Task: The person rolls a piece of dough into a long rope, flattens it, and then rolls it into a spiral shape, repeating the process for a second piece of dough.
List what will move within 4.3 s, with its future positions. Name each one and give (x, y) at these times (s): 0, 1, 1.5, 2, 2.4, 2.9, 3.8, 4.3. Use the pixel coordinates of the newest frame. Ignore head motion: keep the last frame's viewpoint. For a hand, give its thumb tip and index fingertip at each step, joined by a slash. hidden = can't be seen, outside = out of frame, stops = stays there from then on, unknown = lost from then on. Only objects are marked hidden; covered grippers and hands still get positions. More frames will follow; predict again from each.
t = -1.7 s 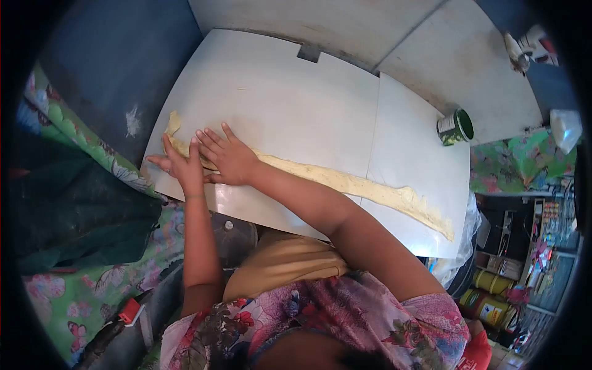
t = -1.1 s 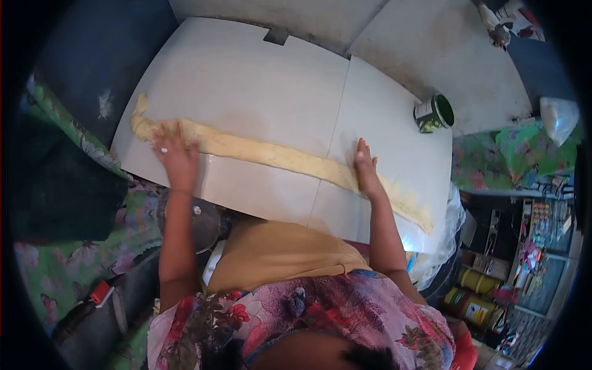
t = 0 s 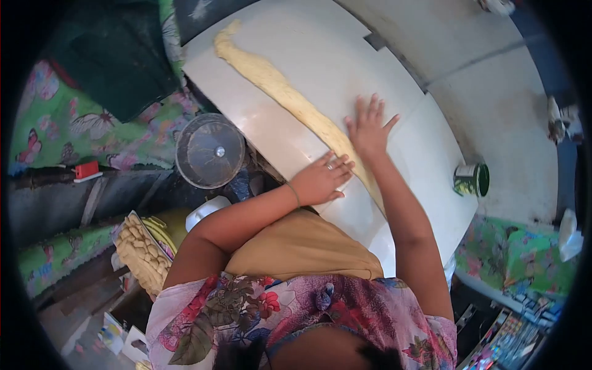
long strip of yellow dough: (333, 137) (310, 111) (295, 100) (270, 77) (288, 101) (259, 75) (385, 191) (408, 230)
left hand: (341, 195)/(350, 173) (305, 156)/(313, 127) (279, 110)/(280, 90) (279, 110)/(281, 91) (278, 111)/(280, 92) (276, 113)/(281, 98) (410, 179)/(421, 157) (419, 217)/(430, 204)
right hand: (349, 118)/(361, 97) (313, 67)/(330, 49) (294, 52)/(311, 36) (260, 37)/(272, 21) (247, 28)/(253, 12) (247, 24)/(257, 10) (438, 240)/(451, 235) (442, 266)/(455, 258)

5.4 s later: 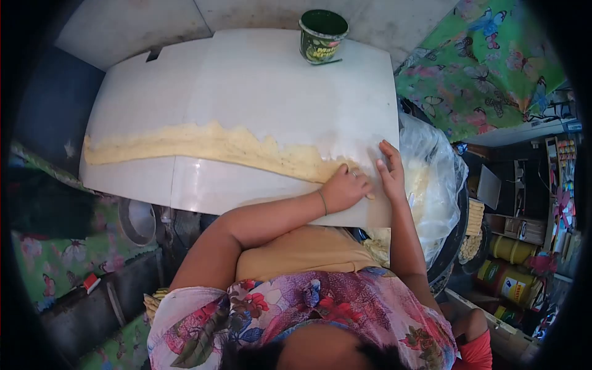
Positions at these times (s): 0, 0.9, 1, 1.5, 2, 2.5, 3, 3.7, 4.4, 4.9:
long strip of yellow dough: (242, 148) (227, 144) (226, 143) (219, 143) (206, 142) (204, 140) (193, 143) (192, 141) (193, 141) (186, 141)
left hand: (360, 193)/(360, 188) (348, 192)/(348, 182) (346, 191)/(349, 182) (340, 183)/(338, 175) (328, 176)/(324, 167) (303, 164)/(297, 151) (291, 159)/(282, 148) (268, 160)/(260, 148) (256, 165)/(251, 152) (235, 158)/(230, 148)
right hand: (378, 159)/(381, 142) (370, 180)/(365, 168) (367, 177)/(364, 167) (350, 179)/(346, 167) (342, 160)/(340, 148) (329, 146)/(324, 130) (304, 151)/(295, 132) (305, 126)/(298, 111) (278, 146)/(268, 132) (263, 127)/(255, 112)

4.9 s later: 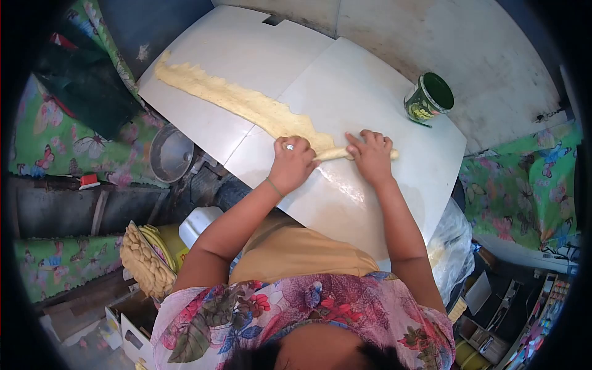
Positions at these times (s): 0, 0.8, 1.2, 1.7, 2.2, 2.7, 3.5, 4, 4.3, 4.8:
long strip of yellow dough: (276, 119) (269, 111) (266, 110) (253, 102) (249, 100) (244, 98) (228, 89) (240, 97) (245, 95) (233, 95)
left hand: (313, 161)/(313, 151) (298, 148)/(296, 135) (292, 144)/(289, 134) (285, 136)/(284, 123) (271, 132)/(271, 123) (261, 124)/(261, 115) (250, 105)/(249, 94) (239, 119)/(239, 105) (235, 90)/(232, 81) (228, 111)/(227, 101)
right hand: (349, 150)/(350, 132) (333, 139)/(332, 121) (310, 144)/(307, 127) (294, 137)/(292, 119) (296, 131)/(290, 117) (295, 124)/(291, 108) (279, 100)/(278, 82) (282, 117)/(277, 100) (281, 79)/(279, 64) (263, 104)/(261, 86)

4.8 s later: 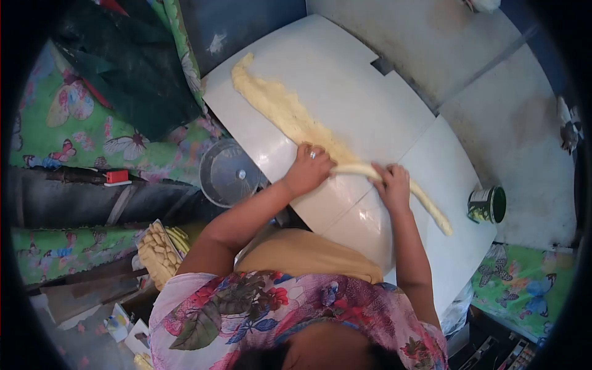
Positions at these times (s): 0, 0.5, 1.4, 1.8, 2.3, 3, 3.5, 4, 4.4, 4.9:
long strip of yellow dough: (340, 159) (335, 153) (323, 134) (319, 130) (317, 127) (314, 122) (299, 106) (307, 102) (294, 99) (295, 97)
left hand: (332, 177)/(332, 164) (322, 157)/(328, 146) (307, 126)/(306, 114) (308, 140)/(306, 124) (298, 121)/(302, 110) (280, 116)/(277, 107) (280, 114)/(280, 103) (269, 87)/(267, 76) (271, 108)/(269, 95) (266, 86)/(265, 74)
right hand: (370, 181)/(374, 162) (351, 177)/(353, 158) (353, 128)/(357, 113) (324, 141)/(331, 120) (325, 135)/(322, 119) (331, 121)/(335, 100) (302, 118)/(306, 97) (321, 91)/(327, 74) (296, 110)/(298, 91) (298, 99)/(295, 80)

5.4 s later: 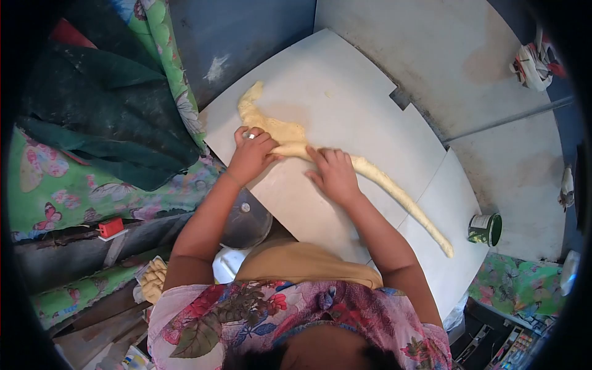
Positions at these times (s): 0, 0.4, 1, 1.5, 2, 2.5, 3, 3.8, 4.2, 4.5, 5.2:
long strip of yellow dough: (356, 164) (329, 137) (352, 153) (359, 159) (351, 167) (358, 162) (438, 227) (400, 256) (390, 242) (381, 238) (366, 241)
left hand: (281, 158)/(277, 146) (278, 131)/(276, 123) (275, 131)/(275, 127) (276, 134)/(275, 128) (277, 134)/(275, 127) (250, 111)/(235, 95) (379, 179)/(366, 127) (333, 187)/(325, 167) (303, 193)/(293, 171) (296, 174)/(292, 161) (272, 187)/(277, 170)
right hand: (308, 173)/(308, 148) (328, 125)/(341, 105) (362, 153)/(375, 133) (410, 151)/(425, 141) (426, 164)/(442, 159) (296, 138)/(301, 127) (462, 243)/(476, 233) (332, 240)/(345, 203) (315, 236)/(322, 195) (305, 232)/(308, 189) (289, 223)/(292, 189)

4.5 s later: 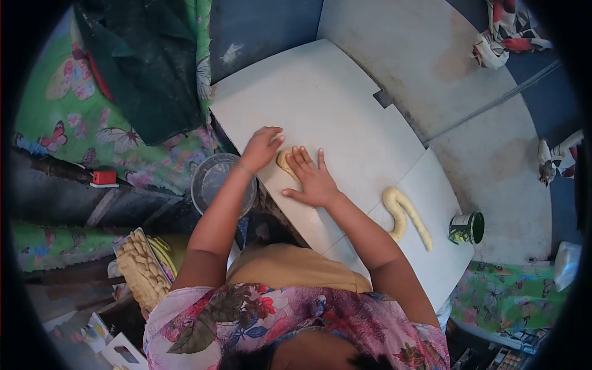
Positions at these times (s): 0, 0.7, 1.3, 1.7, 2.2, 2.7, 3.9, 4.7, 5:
long strip of yellow dough: (355, 207) (340, 204) (325, 195) (311, 191) (308, 192) (329, 201) (347, 215) (371, 235) (371, 238)
left hand: (282, 140)/(280, 131) (260, 149)/(266, 135) (282, 176)/(285, 155) (280, 173)/(282, 160) (278, 173)/(274, 157) (303, 200)/(307, 179) (312, 203)/(310, 184) (348, 241)/(359, 232) (347, 243)/(352, 237)
right hand: (283, 193)/(291, 154) (270, 181)/(277, 151) (303, 128)/(316, 109) (258, 133)/(259, 111) (254, 112)/(260, 92) (299, 131)/(307, 109) (365, 175)/(378, 156) (456, 273)/(460, 273) (442, 208)/(462, 196)

